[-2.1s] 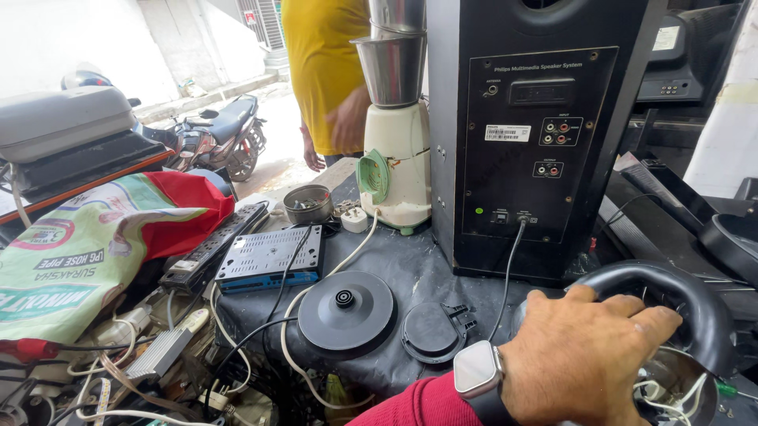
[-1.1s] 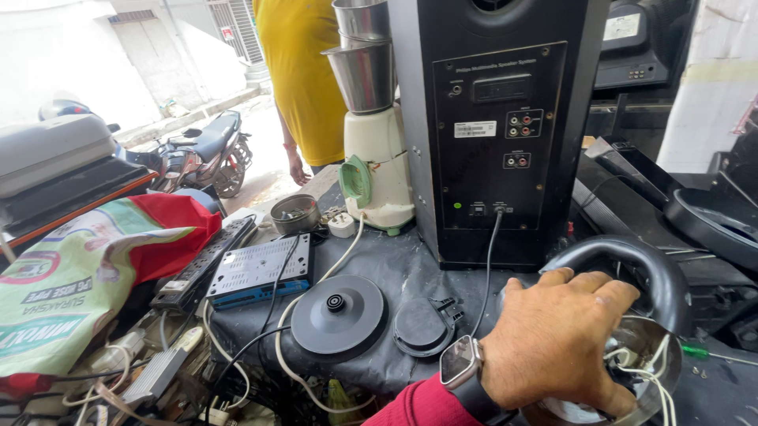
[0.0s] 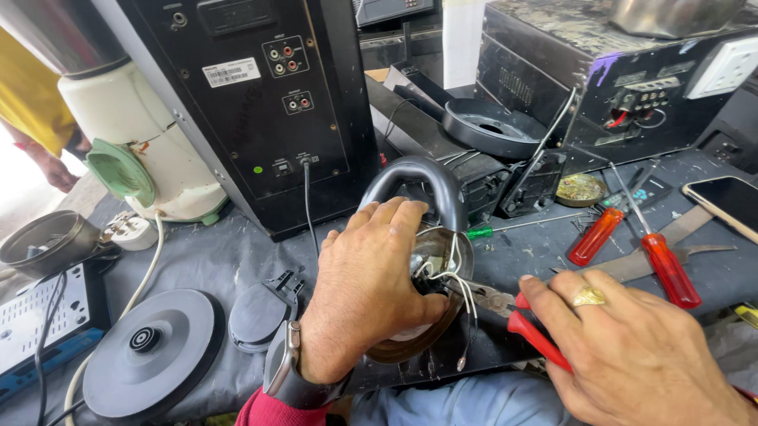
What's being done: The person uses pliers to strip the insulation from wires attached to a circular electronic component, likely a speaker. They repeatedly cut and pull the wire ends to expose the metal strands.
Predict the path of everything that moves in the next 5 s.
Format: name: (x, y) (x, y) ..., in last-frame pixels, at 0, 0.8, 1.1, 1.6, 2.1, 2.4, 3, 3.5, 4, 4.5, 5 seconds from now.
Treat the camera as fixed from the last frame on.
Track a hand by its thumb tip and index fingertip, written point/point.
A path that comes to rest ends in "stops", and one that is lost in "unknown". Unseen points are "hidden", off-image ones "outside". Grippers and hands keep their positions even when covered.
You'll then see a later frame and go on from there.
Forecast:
red-handled needle-nose pliers: (521, 317) (510, 308) (509, 307) (509, 310) (509, 311) (513, 310) (525, 360) (518, 307) (548, 301) (543, 313) (524, 311)
right hand: (547, 352)/(533, 284) (541, 326)/(526, 272) (547, 330)/(530, 271) (552, 336)/(553, 290) (546, 337)/(545, 277) (552, 365)/(561, 309) (572, 414)/(506, 362) (553, 333)/(530, 284) (552, 331)/(565, 315) (558, 354)/(542, 304) (553, 352)/(540, 284)

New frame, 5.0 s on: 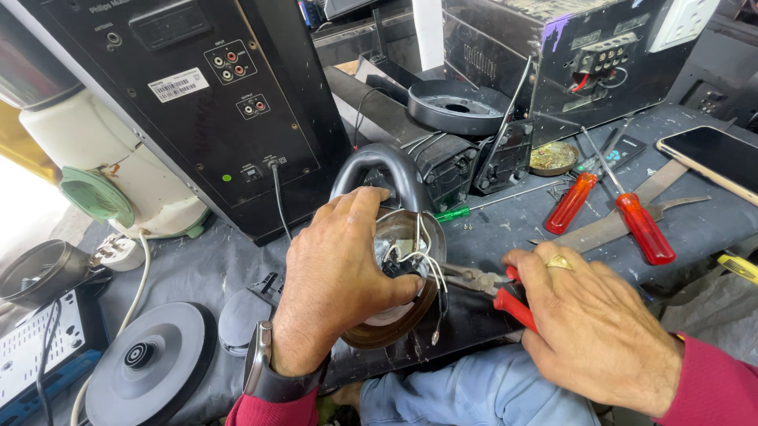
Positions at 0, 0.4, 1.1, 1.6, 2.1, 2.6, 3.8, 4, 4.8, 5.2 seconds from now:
steel electric kettle with dark handle: (383, 245) (384, 247) (385, 248) (383, 247) (370, 247) (353, 256) (379, 248) stops
red-handled needle-nose pliers: (505, 291) (484, 281) (480, 283) (483, 314) (474, 331) (509, 324) (474, 296) (474, 294) (487, 315) (478, 299)
left hand: (413, 279)/(380, 196) (415, 281)/(380, 192) (414, 284)/(381, 193) (411, 286)/(381, 196) (403, 308)/(378, 210) (397, 313)/(355, 226) (412, 287)/(382, 198) stops
right hand: (535, 328)/(517, 262) (510, 310)/(491, 252) (512, 298)/(499, 259) (499, 325)/(468, 334) (538, 386)/(456, 349) (542, 384)/(523, 294) (504, 345)/(483, 269) (505, 346)/(485, 269) (520, 379)/(494, 321) (510, 346)/(484, 275)

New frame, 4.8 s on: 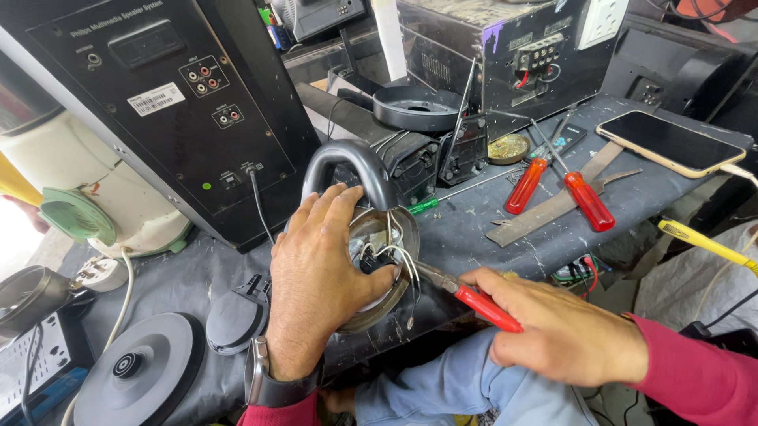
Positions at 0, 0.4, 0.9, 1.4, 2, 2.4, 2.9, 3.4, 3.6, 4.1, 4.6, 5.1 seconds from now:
red-handled needle-nose pliers: (463, 292) (452, 277) (446, 269) (445, 267) (454, 285) (461, 270) (444, 268) (441, 267) (441, 271) (455, 272) (445, 262) (442, 260)
right hand: (497, 348)/(470, 298) (485, 318)/(456, 254) (481, 300)/(443, 242) (485, 299)/(443, 240) (473, 291)/(436, 298) (496, 318)/(472, 254) (479, 299)/(442, 247) (479, 299)/(445, 251) (474, 308)/(450, 272) (493, 316)/(473, 260) (479, 286)/(441, 238) (473, 278)/(437, 237)

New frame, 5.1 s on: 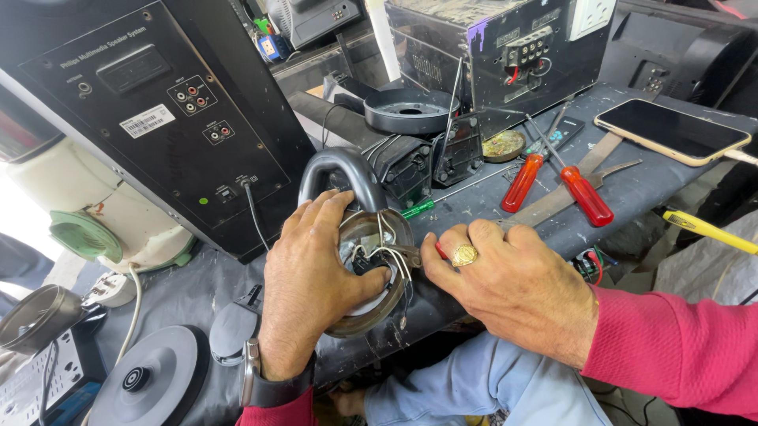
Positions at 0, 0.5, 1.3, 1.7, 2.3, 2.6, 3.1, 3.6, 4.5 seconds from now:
red-handled needle-nose pliers: (435, 259) (433, 258) (430, 259) (437, 266) (452, 279) (443, 273) (440, 266) (444, 262) (439, 267)
right hand: (466, 275)/(429, 236) (461, 271)/(433, 236) (457, 268)/(430, 236) (475, 302)/(466, 267) (489, 327)/(460, 270) (477, 303)/(441, 246) (475, 294)/(440, 240) (458, 305)/(440, 284) (475, 291)/(440, 243)

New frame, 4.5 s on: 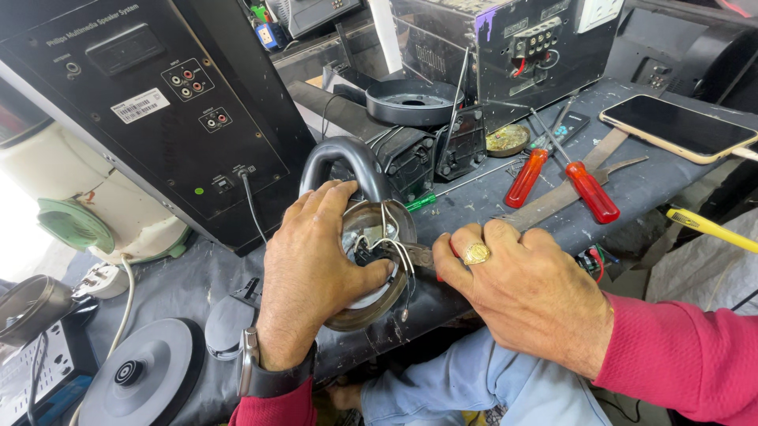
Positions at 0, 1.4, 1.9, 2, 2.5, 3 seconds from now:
right hand: (479, 285)/(443, 236) (469, 299)/(466, 261) (476, 302)/(456, 273) (486, 306)/(465, 258) (479, 287)/(444, 236) (472, 275)/(439, 232)

